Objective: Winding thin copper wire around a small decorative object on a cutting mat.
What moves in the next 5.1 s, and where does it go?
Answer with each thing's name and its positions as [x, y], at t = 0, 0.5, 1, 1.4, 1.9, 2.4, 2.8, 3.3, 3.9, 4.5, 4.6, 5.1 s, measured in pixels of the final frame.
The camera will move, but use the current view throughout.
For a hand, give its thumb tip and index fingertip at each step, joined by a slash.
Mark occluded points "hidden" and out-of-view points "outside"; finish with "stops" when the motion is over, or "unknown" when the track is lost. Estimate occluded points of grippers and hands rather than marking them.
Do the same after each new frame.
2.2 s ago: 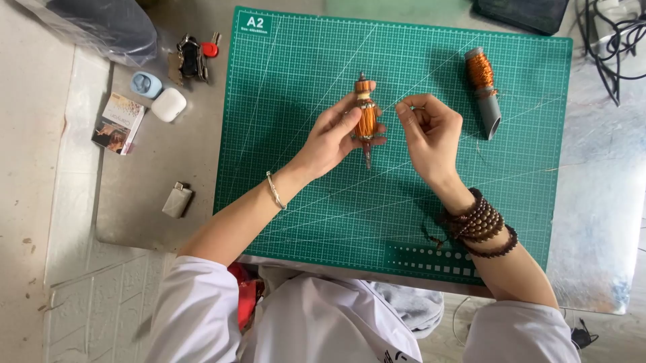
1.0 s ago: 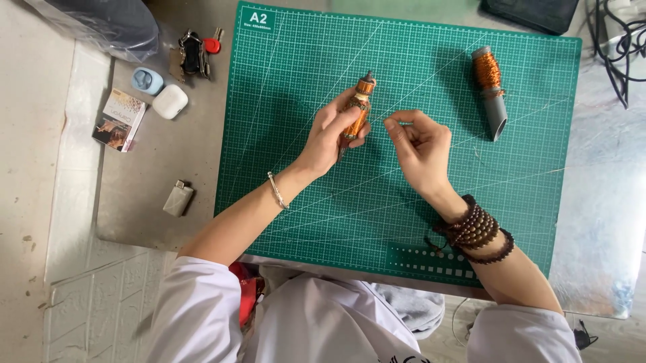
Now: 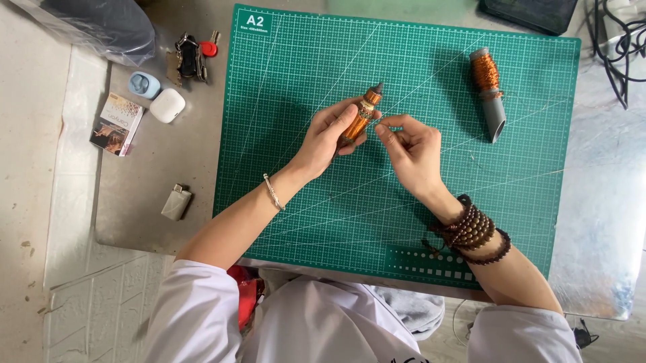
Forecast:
left hand: [356, 107]/[375, 96] [351, 107]/[368, 93] [357, 110]/[371, 99] [358, 113]/[372, 102] [351, 109]/[368, 98] [353, 117]/[374, 103] [356, 126]/[374, 112] [359, 124]/[376, 110] [357, 123]/[375, 116] [355, 118]/[377, 114] [355, 118]/[378, 120] [353, 121]/[380, 122]

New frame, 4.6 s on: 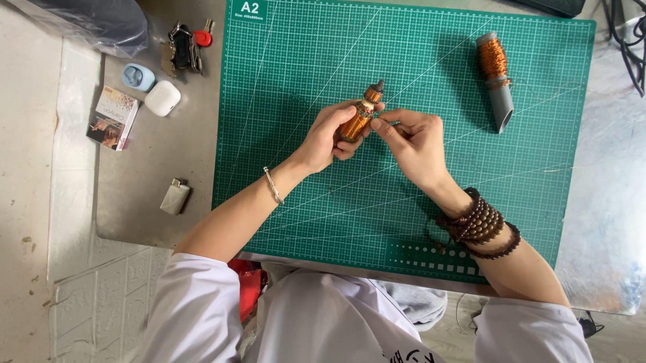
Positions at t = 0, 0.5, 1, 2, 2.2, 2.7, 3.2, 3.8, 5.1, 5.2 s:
left hand: [354, 109]/[379, 110] [352, 112]/[381, 113] [350, 103]/[373, 99] [353, 104]/[377, 102] [360, 108]/[378, 108] [358, 115]/[373, 115] [358, 114]/[368, 120] [353, 104]/[378, 105] [355, 103]/[374, 92] [354, 104]/[373, 92]
right hand: [375, 121]/[370, 126] [375, 120]/[371, 123] [374, 115]/[370, 118] [372, 117]/[368, 114] [374, 120]/[371, 116] [370, 120]/[367, 118] [372, 120]/[369, 117] stops

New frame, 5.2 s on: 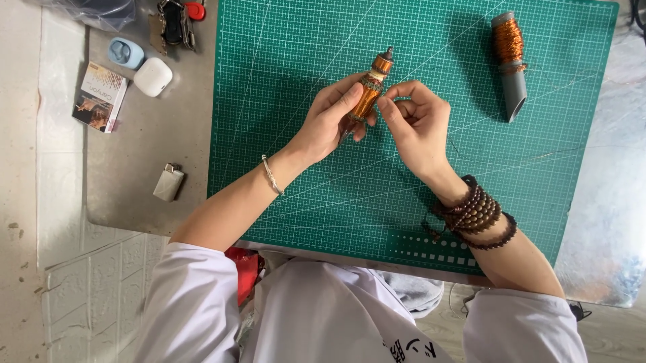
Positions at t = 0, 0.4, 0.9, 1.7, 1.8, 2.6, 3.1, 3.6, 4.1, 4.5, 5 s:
left hand: [360, 89]/[381, 76] [363, 87]/[383, 72] [373, 97]/[385, 87] [368, 97]/[389, 87] [367, 97]/[389, 89] [375, 105]/[390, 78] [378, 115]/[381, 81] [368, 106]/[379, 83] [362, 96]/[376, 77] [362, 98]/[377, 80] [371, 98]/[382, 84]
right hand: [381, 99]/[380, 100] [381, 97]/[378, 97] [378, 102]/[376, 106] [382, 107]/[381, 108] [383, 107]/[381, 108] [384, 101]/[382, 102] [376, 100]/[377, 103] [378, 99]/[377, 104] [377, 99]/[375, 104] [377, 101]/[375, 110] [378, 105]/[373, 113]

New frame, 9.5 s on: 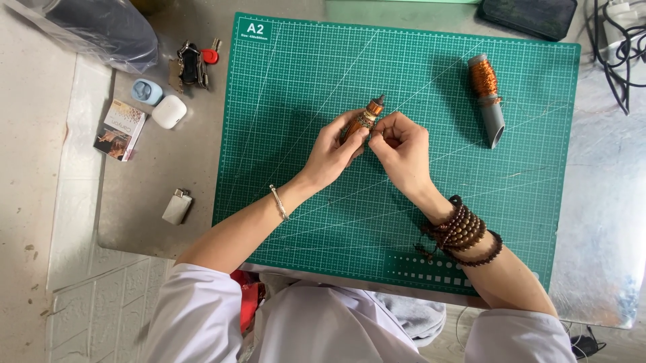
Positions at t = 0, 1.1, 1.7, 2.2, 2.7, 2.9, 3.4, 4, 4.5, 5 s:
copper-wound motor armature: [361, 127] [362, 126] [360, 128] [358, 126] [348, 120] [343, 111] [316, 94] [271, 75] [309, 95] [351, 123]
left hand: [367, 132]/[372, 114] [366, 131]/[375, 114] [363, 128]/[373, 112] [358, 126]/[369, 111] [348, 116]/[362, 105] [341, 109]/[354, 96] [312, 89]/[329, 76] [263, 68]/[281, 54] [305, 90]/[320, 76] [352, 128]/[360, 109]
right hand: [376, 138]/[372, 138] [379, 140]/[376, 139] [383, 140]/[379, 139] [391, 137]/[387, 137] [397, 132]/[392, 134] [401, 130]/[395, 131] [407, 126]/[401, 129] [413, 122]/[416, 130] [404, 135]/[411, 106] [364, 151]/[356, 123]

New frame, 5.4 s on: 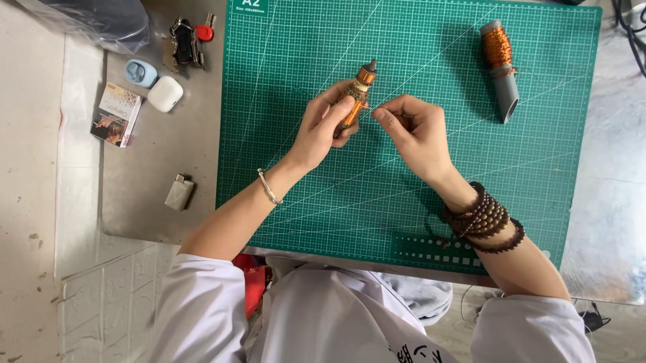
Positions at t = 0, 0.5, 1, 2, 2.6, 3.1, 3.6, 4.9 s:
copper-wound motor armature: [353, 105] [357, 108] [356, 116] [363, 115] [358, 116] [360, 115] stops
left hand: [350, 100]/[368, 84] [357, 113]/[376, 92] [354, 116]/[375, 99] [352, 112]/[377, 92] [351, 111]/[374, 96] [352, 107]/[374, 94] [351, 110]/[373, 96] [358, 106]/[375, 92]

